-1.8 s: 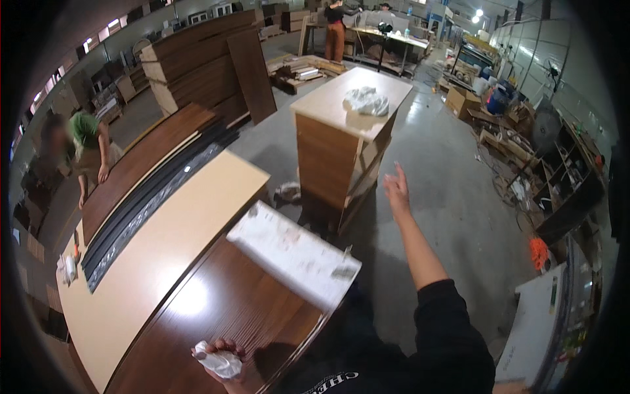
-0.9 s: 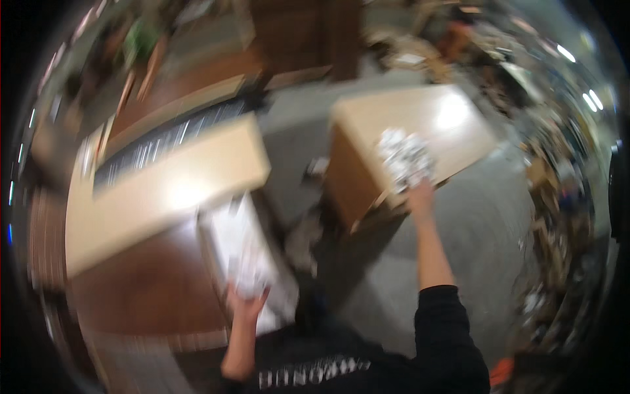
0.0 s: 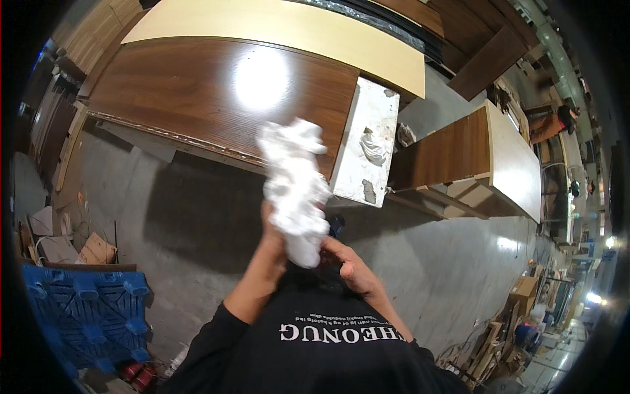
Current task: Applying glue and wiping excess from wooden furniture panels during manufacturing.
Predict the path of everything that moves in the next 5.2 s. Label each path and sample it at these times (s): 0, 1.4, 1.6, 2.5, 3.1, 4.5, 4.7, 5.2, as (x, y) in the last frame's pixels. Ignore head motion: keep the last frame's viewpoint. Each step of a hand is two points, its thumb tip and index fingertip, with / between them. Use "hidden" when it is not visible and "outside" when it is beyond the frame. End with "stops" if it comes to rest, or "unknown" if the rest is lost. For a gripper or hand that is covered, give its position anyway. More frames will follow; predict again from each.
large crumpled white rag: (294, 189) (219, 227) (222, 226) (227, 224) (231, 213) (217, 223) (223, 220) (201, 208)
left hand: (282, 195)/(296, 191) (207, 234)/(221, 220) (207, 240)/(222, 221) (213, 239)/(227, 218) (210, 210)/(230, 193) (195, 213)/(211, 202) (203, 221)/(219, 207) (188, 195)/(191, 191)
right hand: (351, 271)/(306, 240) (311, 205)/(327, 170) (311, 211)/(324, 175) (306, 217)/(323, 183) (257, 233)/(254, 191) (259, 218)/(264, 172) (241, 254)/(229, 234) (278, 242)/(265, 217)

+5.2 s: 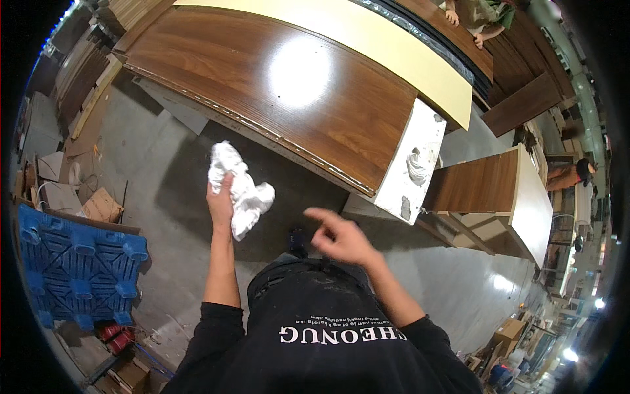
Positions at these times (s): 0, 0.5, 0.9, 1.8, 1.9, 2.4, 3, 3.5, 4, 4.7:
large crumpled white rag: (239, 188) (286, 176) (318, 216) (246, 138) (283, 136) (233, 81) (233, 97) (216, 72) (203, 68) (206, 67)
left hand: (228, 173)/(230, 169) (284, 188)/(273, 168) (323, 221)/(325, 197) (264, 138)/(248, 125) (324, 133)/(323, 126) (258, 93)/(259, 89) (237, 112)/(245, 107) (227, 66)/(224, 59) (216, 55)/(209, 52) (219, 54)/(215, 54)
right hand: (319, 239)/(310, 211) (372, 138)/(373, 120) (362, 135)/(366, 118) (370, 139)/(375, 118) (375, 140)/(381, 119) (381, 139)/(386, 122) (377, 141)/(387, 122) (317, 175)/(343, 121) (302, 165)/(328, 107) (283, 152)/(305, 90)

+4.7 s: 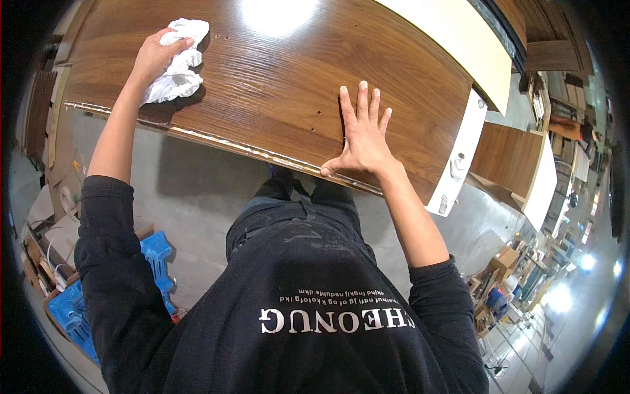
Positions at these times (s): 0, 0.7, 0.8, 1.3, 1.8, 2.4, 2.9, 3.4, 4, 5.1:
large crumpled white rag: (177, 64) (182, 64) (182, 62) (184, 64) (189, 63) (195, 52) (285, 205) (196, 214) (187, 188) (230, 184)
left hand: (190, 40)/(184, 38) (193, 40)/(189, 37) (194, 39)/(191, 36) (195, 37)/(191, 34) (199, 34)/(195, 31) (195, 22)/(194, 23) (271, 191)/(288, 165) (167, 219)/(196, 191) (144, 180)/(179, 157) (202, 183)/(196, 161)

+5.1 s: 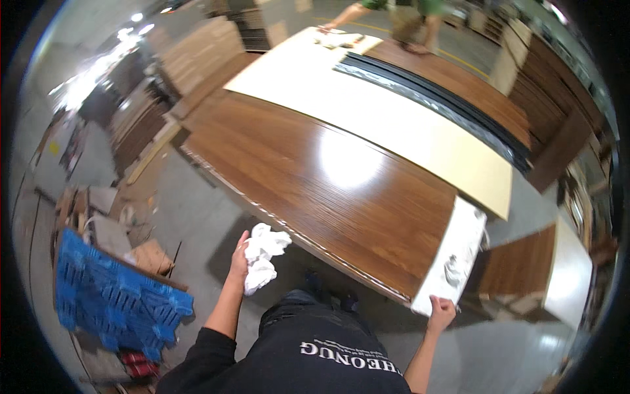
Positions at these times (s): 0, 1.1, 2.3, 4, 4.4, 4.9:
large crumpled white rag: (263, 255) (265, 171) (297, 176) (460, 227) (465, 304) (452, 253)
small cloth-wrapped glue applicator: (456, 271) (456, 271) (456, 271) (447, 281) (440, 321) (434, 327)
glossy brown wooden panel: (315, 182) (318, 148) (353, 116) stops
left hand: (245, 241)/(248, 231) (265, 162)/(268, 162) (294, 159)/(313, 172) (462, 204)/(464, 209) (455, 310)/(466, 294) (452, 254)/(459, 231)
right hand: (432, 296)/(435, 299) (420, 223)/(448, 227) (270, 200)/(273, 199) (440, 285)/(445, 282) (433, 317)/(436, 310) (429, 327)/(435, 317)

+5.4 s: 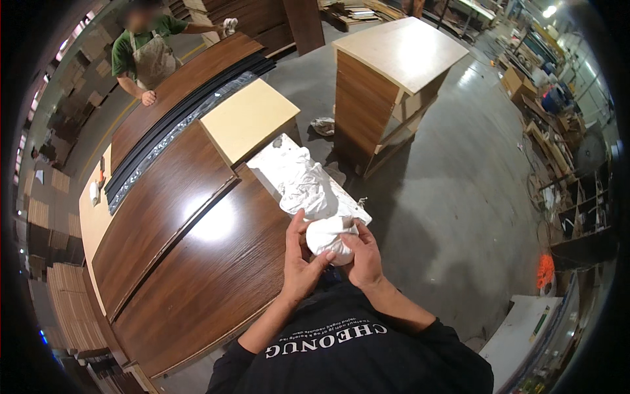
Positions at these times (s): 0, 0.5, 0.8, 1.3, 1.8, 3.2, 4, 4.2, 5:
large crumpled white rag: (305, 183) (293, 174) (296, 165) (329, 213) (325, 220) (308, 239) (301, 183) (302, 181) (291, 182)
small cloth-wrapped glue applicator: (331, 239) (237, 262) (231, 297) (250, 262) (259, 266) (285, 258) (267, 292) (269, 294) (244, 324)
left hand: (342, 257)/(307, 214) (211, 267)/(247, 237) (216, 298)/(226, 262) (238, 267)/(255, 229) (256, 270)/(265, 234) (290, 250)/(297, 230) (264, 289)/(273, 282) (265, 293)/(273, 282) (235, 321)/(255, 306)
right hand: (344, 233)/(339, 220) (309, 215)/(309, 197) (306, 192)/(314, 186) (335, 212)/(337, 196) (326, 226)/(327, 200) (310, 219)/(310, 219) (297, 191)/(298, 173) (294, 182)/(295, 172) (362, 304)/(365, 305)

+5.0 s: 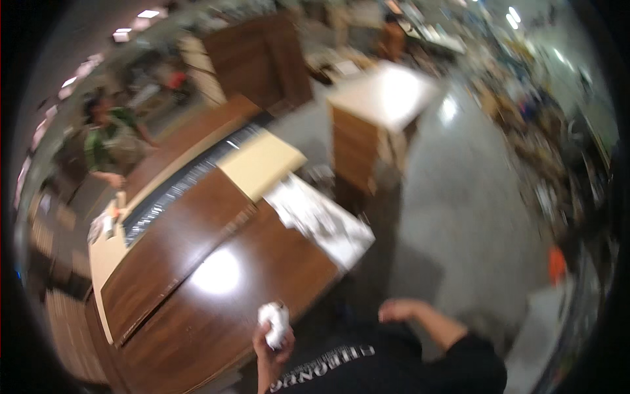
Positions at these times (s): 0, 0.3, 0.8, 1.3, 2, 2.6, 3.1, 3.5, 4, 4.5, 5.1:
small cloth-wrapped glue applicator: (274, 324) (273, 334) (299, 315) (295, 312) (325, 312) (245, 363) (301, 348) (322, 301) (332, 290) stops
left hand: (264, 323)/(282, 313) (259, 328)/(280, 327) (292, 304)/(308, 299) (286, 298)/(302, 295) (317, 310)/(331, 300) (240, 368)/(245, 338) (296, 351)/(294, 332) (321, 306)/(317, 292) (343, 287)/(324, 286) (345, 284)/(329, 282) (344, 283)/(329, 282)
right hand: (379, 319)/(382, 321) (412, 324)/(409, 322) (397, 350)/(396, 335) (364, 340)/(368, 336) outside (367, 278)/(366, 271) (324, 247)/(326, 240) (323, 252)/(321, 244) stops

